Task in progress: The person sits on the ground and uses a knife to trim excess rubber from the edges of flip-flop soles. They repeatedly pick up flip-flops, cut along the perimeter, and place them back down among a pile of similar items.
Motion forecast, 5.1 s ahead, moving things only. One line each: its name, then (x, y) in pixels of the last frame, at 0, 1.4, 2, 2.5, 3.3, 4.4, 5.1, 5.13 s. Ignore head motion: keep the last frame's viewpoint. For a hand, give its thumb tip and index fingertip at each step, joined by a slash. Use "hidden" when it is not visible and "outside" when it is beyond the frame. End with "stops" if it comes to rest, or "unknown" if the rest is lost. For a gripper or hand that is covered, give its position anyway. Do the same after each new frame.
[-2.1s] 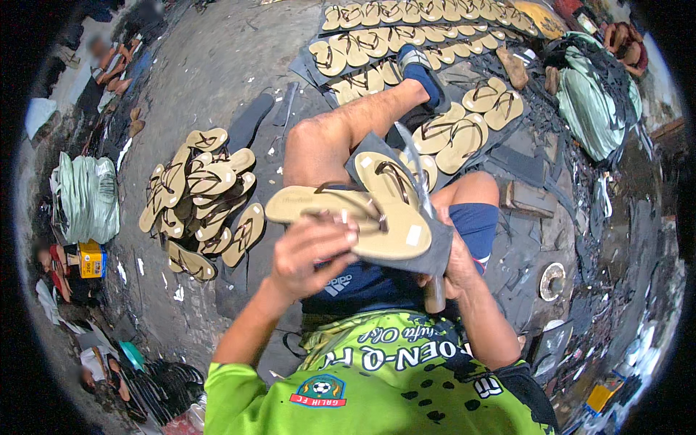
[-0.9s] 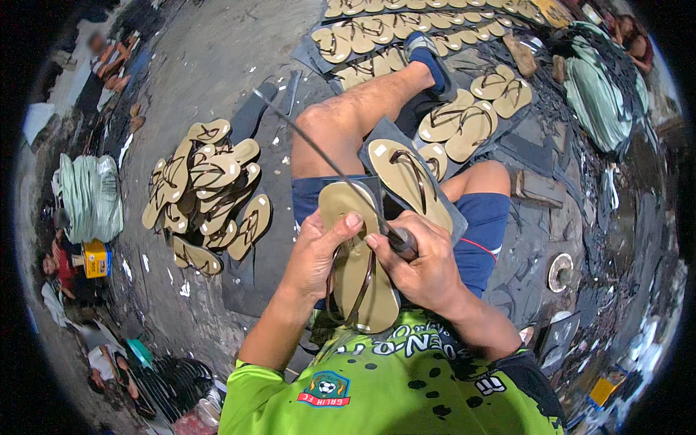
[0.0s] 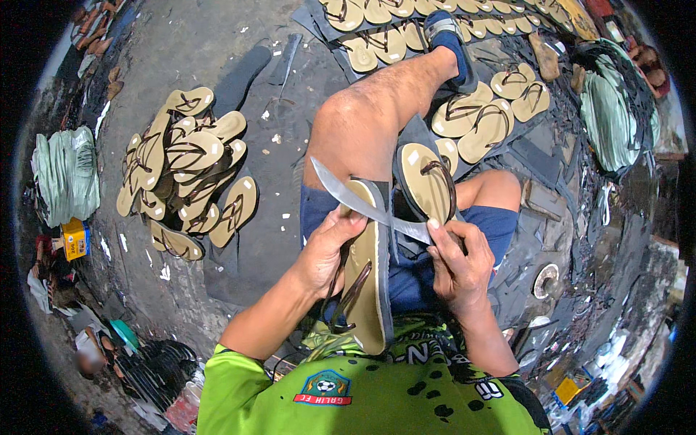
long curved knife: (391, 221) (518, 157) (403, 170) (488, 176) (482, 231) (420, 256) (415, 292) (414, 290)
tan flip-flop with brown straps: (367, 266) (279, 111) (294, 168) (335, 165) (425, 188) (379, 215) (369, 236) (371, 238)
left hand: (350, 207)/(371, 211) (193, 127)/(211, 108) (333, 239)/(363, 187) (382, 247)/(413, 204) (421, 192)/(447, 172) (391, 267)/(403, 245) (353, 253)/(381, 255) (355, 255)/(383, 257)
right hand: (426, 250)/(429, 223) (521, 183)/(490, 168) (403, 271)/(418, 233) (436, 261)/(441, 234) (474, 279)/(495, 261) (441, 290)/(434, 261) (444, 317)/(441, 295) (441, 313)/(439, 290)

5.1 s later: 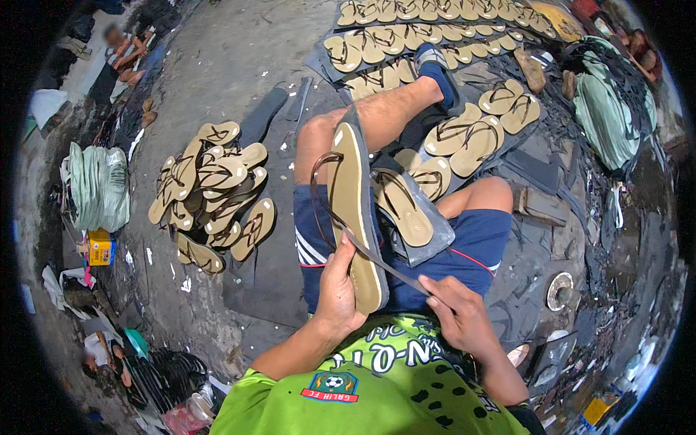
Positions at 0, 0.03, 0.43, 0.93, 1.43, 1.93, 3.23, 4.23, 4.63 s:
long curved knife: (400, 276) (399, 275) (376, 199) (449, 139) (394, 240) (389, 227) (366, 195) (416, 181) (388, 189)
tan flip-flop with brown straps: (352, 217) (354, 219) (363, 212) (383, 223) (347, 279) (362, 263) (372, 211) (374, 217) (357, 191)
left hand: (338, 231)/(364, 235) (340, 233)/(366, 237) (354, 228)/(380, 228) (392, 266)/(386, 246) (341, 212)/(359, 205) (359, 217)/(377, 212) (381, 228)/(393, 221) (383, 209)/(386, 188) (379, 208)/(398, 199)
right hand: (432, 304)/(425, 279) (428, 300)/(422, 273) (402, 231)/(396, 198) (419, 195)/(415, 191) (414, 266)/(412, 238) (422, 267)/(418, 236) (432, 231)/(419, 206) (447, 197)/(438, 194) (424, 253)/(429, 226)

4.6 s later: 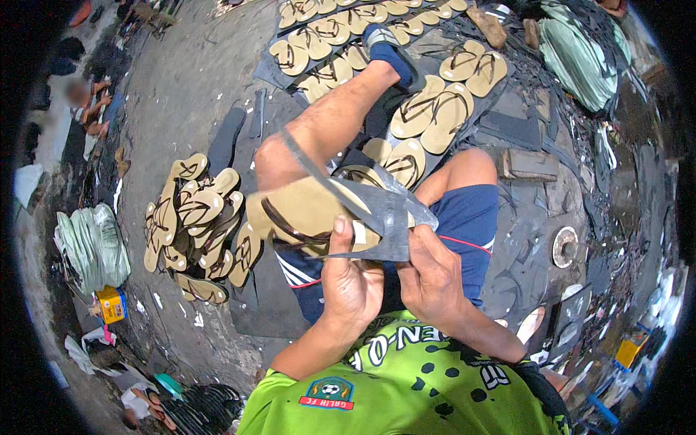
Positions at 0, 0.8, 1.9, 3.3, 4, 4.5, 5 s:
long curved knife: (348, 202) (400, 224) (517, 145) (434, 253) (366, 229) (339, 138) (411, 156)
tan flip-flop with brown straps: (313, 217) (341, 225) (222, 183) stops
tan flip-flop with brown straps: (364, 178) (364, 178) (364, 178) (309, 176) (336, 231) (339, 246) (341, 255)
long dark rubber offcut: hidden hidden hidden hidden (387, 211) (409, 210) (409, 189)
left hand: (341, 227)/(363, 209) (376, 256)/(397, 230) (255, 263)/(278, 240) (330, 176)/(358, 153) (368, 275)/(382, 246) (365, 311)/(373, 282) (365, 321)/(367, 274)
right hand: (403, 258)/(399, 231) (435, 279)/(426, 233) (509, 144)/(490, 155) (457, 287)/(460, 264) (403, 264)/(398, 250) (371, 154)/(355, 130) (367, 235)/(368, 225)

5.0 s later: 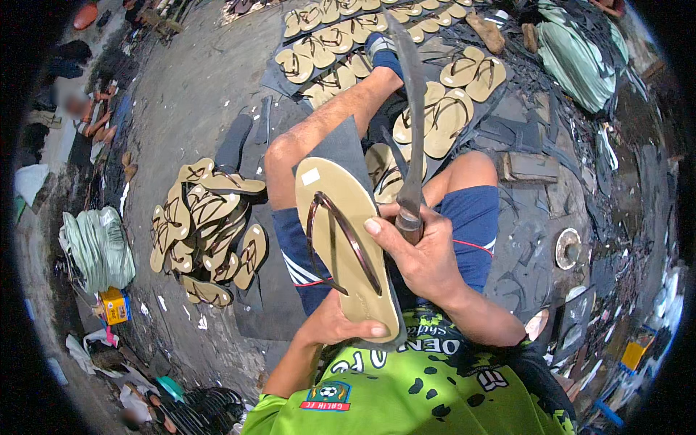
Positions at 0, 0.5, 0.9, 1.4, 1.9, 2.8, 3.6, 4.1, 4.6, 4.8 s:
long curved knife: (414, 152) (385, 177) (358, 255) (377, 241) (335, 200) hidden (397, 262) (394, 244) (404, 184) (370, 262)
tan flip-flop with brown straps: (346, 248) (318, 277) (330, 285) (342, 266) (334, 244) (371, 242) (312, 195) (327, 209) (348, 224) (345, 228)
left hand: (367, 316)/(371, 270) (292, 229)/(326, 198) (291, 220)/(309, 215) (321, 211)/(340, 202) (328, 206)/(348, 202) (384, 240)/(397, 226) (315, 215)/(327, 204) (339, 243)/(350, 221) (383, 282)/(380, 247) (344, 273)/(344, 234)
right hand: (371, 227)/(373, 218) (388, 243)/(380, 212) (403, 284)/(390, 257) (420, 272)/(407, 240) (393, 229)/(374, 195) (407, 174)/(385, 150) (425, 289)/(427, 265) (422, 279)/(418, 242) (397, 263)/(403, 250) (395, 291)/(400, 269)

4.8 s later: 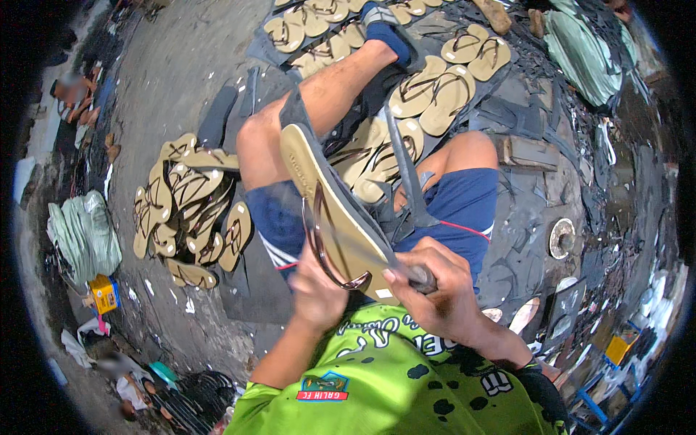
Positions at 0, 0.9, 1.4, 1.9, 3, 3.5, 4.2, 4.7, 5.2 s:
long curved knife: (364, 252) (357, 283) (325, 212) (405, 176) (354, 206) (330, 204) (359, 180) (418, 214) (374, 231)
tan flip-flop with brown straps: (337, 215) (328, 274) (331, 278) (322, 270) (312, 243) (321, 222) (312, 201) (363, 198) (345, 214)
left hand: (335, 265)/(335, 219) (326, 277)/(327, 254) (333, 279)/(335, 251) (336, 282)/(320, 235) (325, 206)/(351, 205) (356, 231)/(369, 231) (323, 200)/(363, 183) (377, 211)/(406, 207) (371, 259)/(378, 231)
right hand: (391, 285)/(397, 261) (403, 308)/(389, 276) (368, 232)/(354, 203) (402, 233)/(400, 189) (404, 241)/(385, 201) (414, 219)/(386, 197) (407, 262)/(410, 228) (447, 270)/(449, 234) (420, 268)/(407, 232)

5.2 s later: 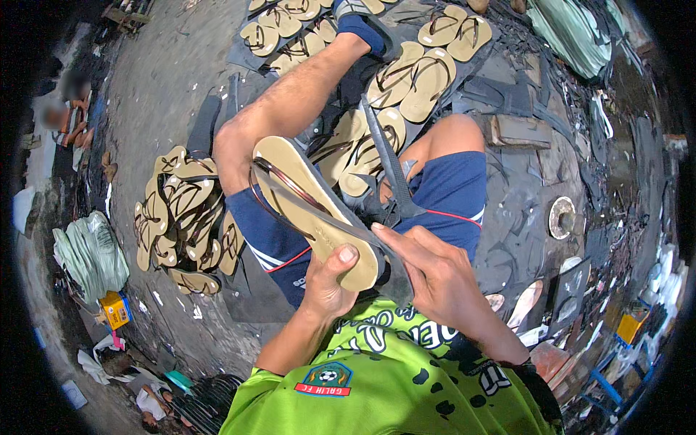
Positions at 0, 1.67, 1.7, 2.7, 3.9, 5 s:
long curved knife: (348, 227) (389, 156) (388, 152) (487, 126) (383, 218) (336, 161)
tan flip-flop with brown straps: (315, 213) (145, 238) (189, 259) stops
rubber sheet with attached flip-flops: (412, 82) (412, 82) (412, 82) (416, 77) (367, 149) (365, 158)
left hand: (349, 256)/(357, 227) (176, 261)/(190, 235) (177, 251)/(192, 229) (342, 153)/(342, 147) (320, 255)/(312, 201) (326, 273)/(320, 228)
right hand: (398, 262)/(381, 226) (397, 168)/(405, 148) (396, 171)/(404, 151) (473, 124)/(471, 129) (393, 256)/(392, 235) (373, 191)/(365, 177)

